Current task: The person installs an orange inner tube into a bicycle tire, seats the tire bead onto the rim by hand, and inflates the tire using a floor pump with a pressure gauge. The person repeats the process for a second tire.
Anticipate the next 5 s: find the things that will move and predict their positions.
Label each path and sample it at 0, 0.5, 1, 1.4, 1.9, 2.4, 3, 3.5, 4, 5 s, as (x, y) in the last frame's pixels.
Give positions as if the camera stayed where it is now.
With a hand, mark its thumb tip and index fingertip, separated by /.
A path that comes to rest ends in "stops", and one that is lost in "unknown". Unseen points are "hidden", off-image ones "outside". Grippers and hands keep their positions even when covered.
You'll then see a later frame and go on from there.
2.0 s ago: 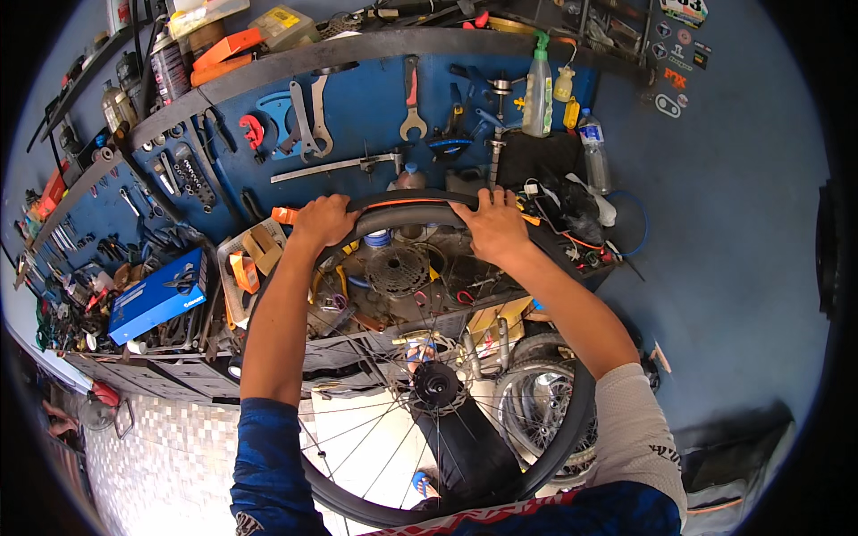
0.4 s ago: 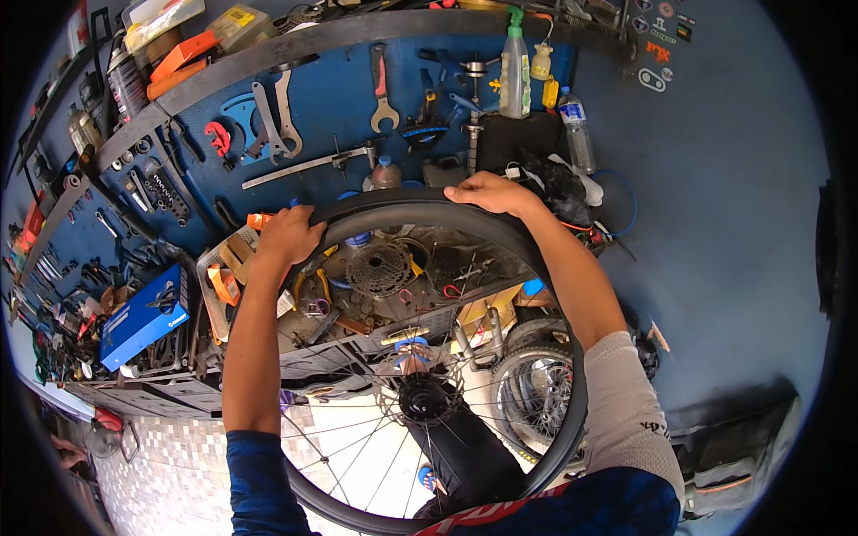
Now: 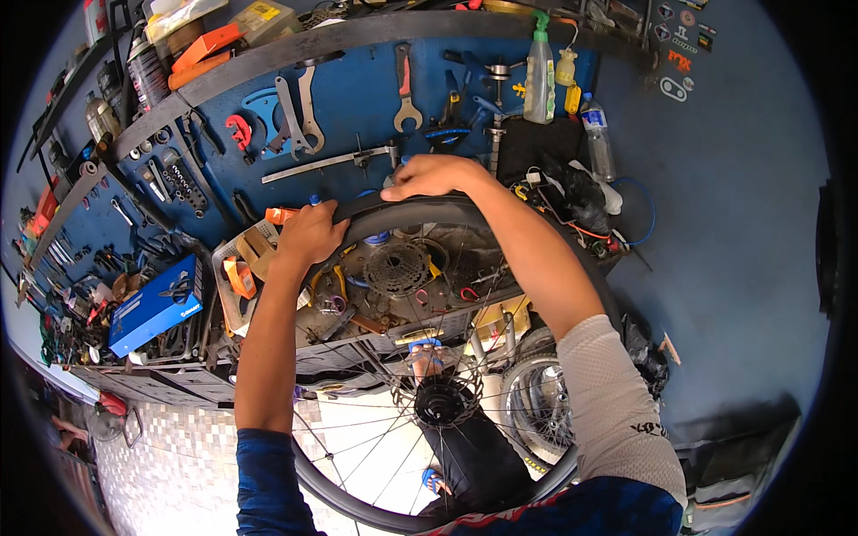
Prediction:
left hand: (342, 223)/(330, 216) (329, 237)/(318, 210) (293, 288)/(272, 267) (285, 279)/(268, 263) (296, 273)/(284, 257) (303, 276)/(288, 263) (313, 271)/(291, 273) (295, 297)/(275, 278) (275, 338)/(263, 309) (264, 387)/(285, 398)
right hand: (387, 198)/(410, 199) (363, 205)/(384, 205) (365, 200)/(387, 203) (365, 199)/(390, 202) (344, 219)/(366, 212) (336, 226)/(364, 220) (344, 230)/(371, 217) (307, 255)/(324, 236) (302, 265)/(314, 234) (322, 250)/(325, 221)

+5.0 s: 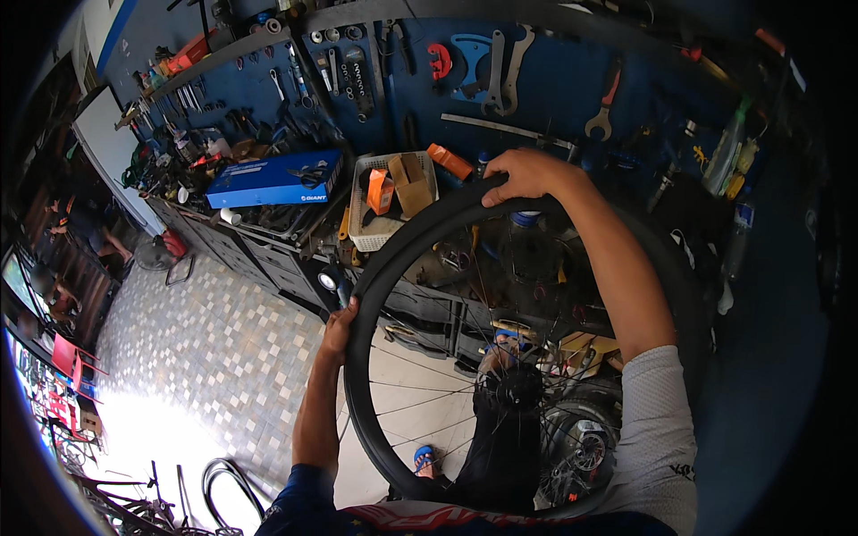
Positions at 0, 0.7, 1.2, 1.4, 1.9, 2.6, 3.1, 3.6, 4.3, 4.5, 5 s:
left hand: (352, 299)/(365, 318) (373, 270)/(363, 282) (367, 262)/(365, 278) (363, 259)/(362, 277) (361, 255)/(359, 269) (370, 249)/(374, 279) (372, 254)/(376, 282) (387, 247)/(385, 259) (385, 247)/(386, 256) (397, 235)/(393, 241) (506, 181)/(483, 190)
right hand: (487, 205)/(497, 181) (523, 184)/(545, 186) (416, 300)/(412, 245) (408, 300)/(405, 237) (408, 279)/(399, 230) (509, 177)/(514, 143) (520, 173)/(537, 187) (526, 179)/(540, 184) (534, 178)/(549, 183) (503, 176)/(519, 179) (508, 178)/(520, 185)

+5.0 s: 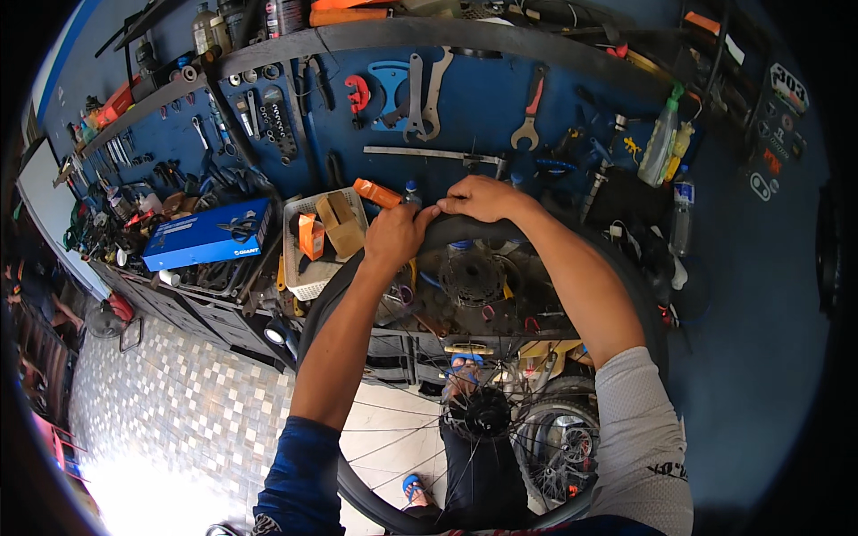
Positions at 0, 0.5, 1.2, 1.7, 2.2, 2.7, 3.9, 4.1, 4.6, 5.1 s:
black bicycle wheel with tire: (481, 394) (487, 404) (476, 410) (479, 407) (485, 398) (487, 401) (491, 405) (490, 405) (490, 408) (466, 402)
left hand: (436, 210)/(414, 222) (454, 217)/(431, 231) (408, 225)/(392, 251) (415, 222)/(395, 249) (392, 234)/(374, 244) (404, 230)/(386, 245) (365, 262)/(356, 292) (350, 256)/(352, 279) (368, 302)/(341, 289) (296, 443)/(315, 449)
right hand: (438, 207)/(451, 211) (449, 217)/(462, 220) (428, 224)/(449, 224) (435, 223)/(454, 221) (403, 224)/(419, 220) (411, 227)/(431, 227) (430, 230)/(442, 225) (432, 239)/(446, 224) (435, 253)/(448, 214) (596, 255)/(603, 257)

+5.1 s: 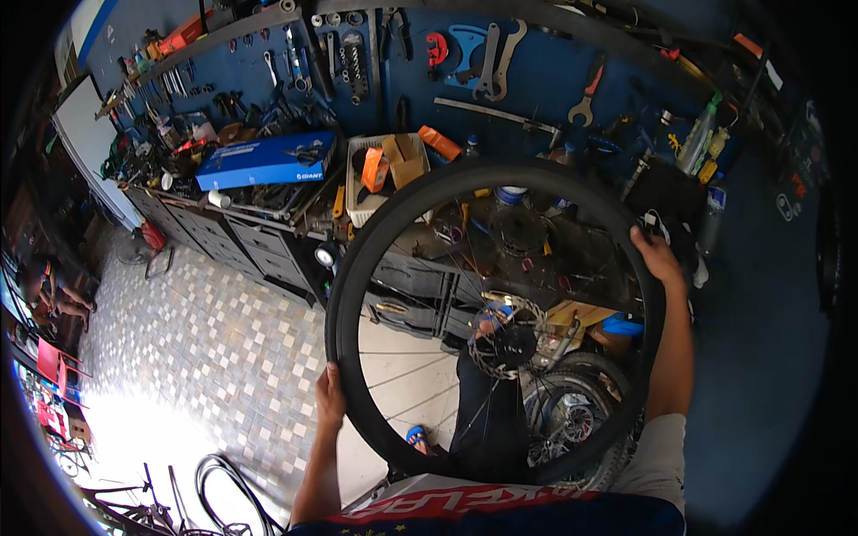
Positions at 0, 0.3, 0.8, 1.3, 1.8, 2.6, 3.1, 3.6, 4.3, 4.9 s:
black bicycle wheel with tire: (501, 335) (490, 348) (382, 328) (310, 364) (303, 382) (336, 464) (370, 435) (376, 435) stops
left hand: (329, 361)/(344, 371) (305, 388)/(330, 401) (99, 365)/(113, 349) unknown
right hand: (632, 223)/(637, 232) (653, 224)/(677, 220) (612, 200)/(588, 216) (430, 347)/(413, 364) (407, 386)/(398, 411) (336, 461)/(325, 458) (372, 440)/(376, 445) (386, 447)/(394, 451) (386, 459)/(392, 463) (392, 466)/(394, 471)

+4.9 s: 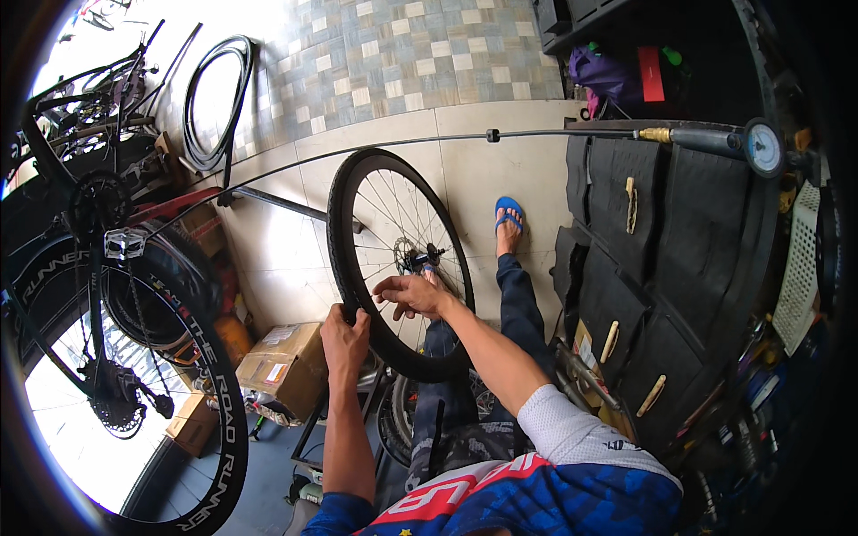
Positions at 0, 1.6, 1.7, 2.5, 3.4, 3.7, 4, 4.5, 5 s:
black bicycle wheel with tire: (406, 260) (399, 265) (400, 265) (423, 269) (412, 270) (413, 276) stops
tire inflator with pressure gauge and hose: (761, 147) (761, 147) (761, 147) (761, 147) (480, 302) (466, 344) (466, 328) (458, 312) (429, 313)
left hand: (363, 310)/(349, 314) (334, 325)/(330, 332) (335, 324)/(331, 332) (390, 299)/(388, 302) (395, 309)/(400, 307) (399, 311)/(401, 318) (396, 311)/(400, 322) (386, 307)/(394, 321) (357, 316)/(376, 315)
right hand: (381, 295)/(374, 293) (350, 315)/(346, 318) (351, 313)/(348, 316) (650, 149)/(665, 139) (502, 308)/(476, 264) (494, 349)/(483, 324) (489, 351)/(485, 334) (474, 346)/(467, 327) (449, 343)/(450, 317)

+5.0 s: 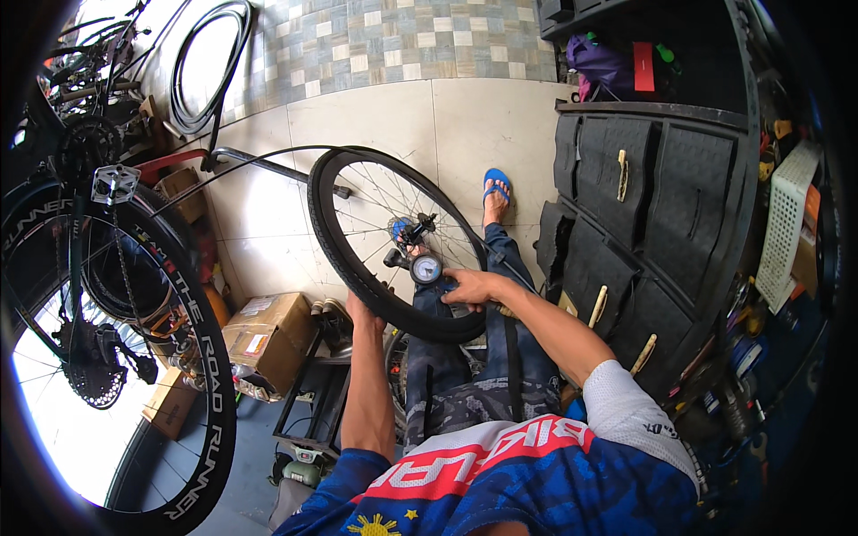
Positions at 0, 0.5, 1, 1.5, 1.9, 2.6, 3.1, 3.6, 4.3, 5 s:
tire inflator with pressure gauge and hose: (426, 271) (417, 273) (418, 274) (418, 275) (417, 278) (415, 285) stops
left hand: (350, 275)/(369, 274) (333, 275)/(355, 257) (331, 276)/(361, 257) (350, 267)/(366, 259) (359, 269)/(368, 259) stops
right hand: (445, 302)/(443, 278) (433, 310)/(437, 305) (435, 311)/(441, 306) (435, 313)/(436, 313) (436, 316)/(440, 315) (435, 312)/(440, 288) (435, 313)/(438, 290) stops

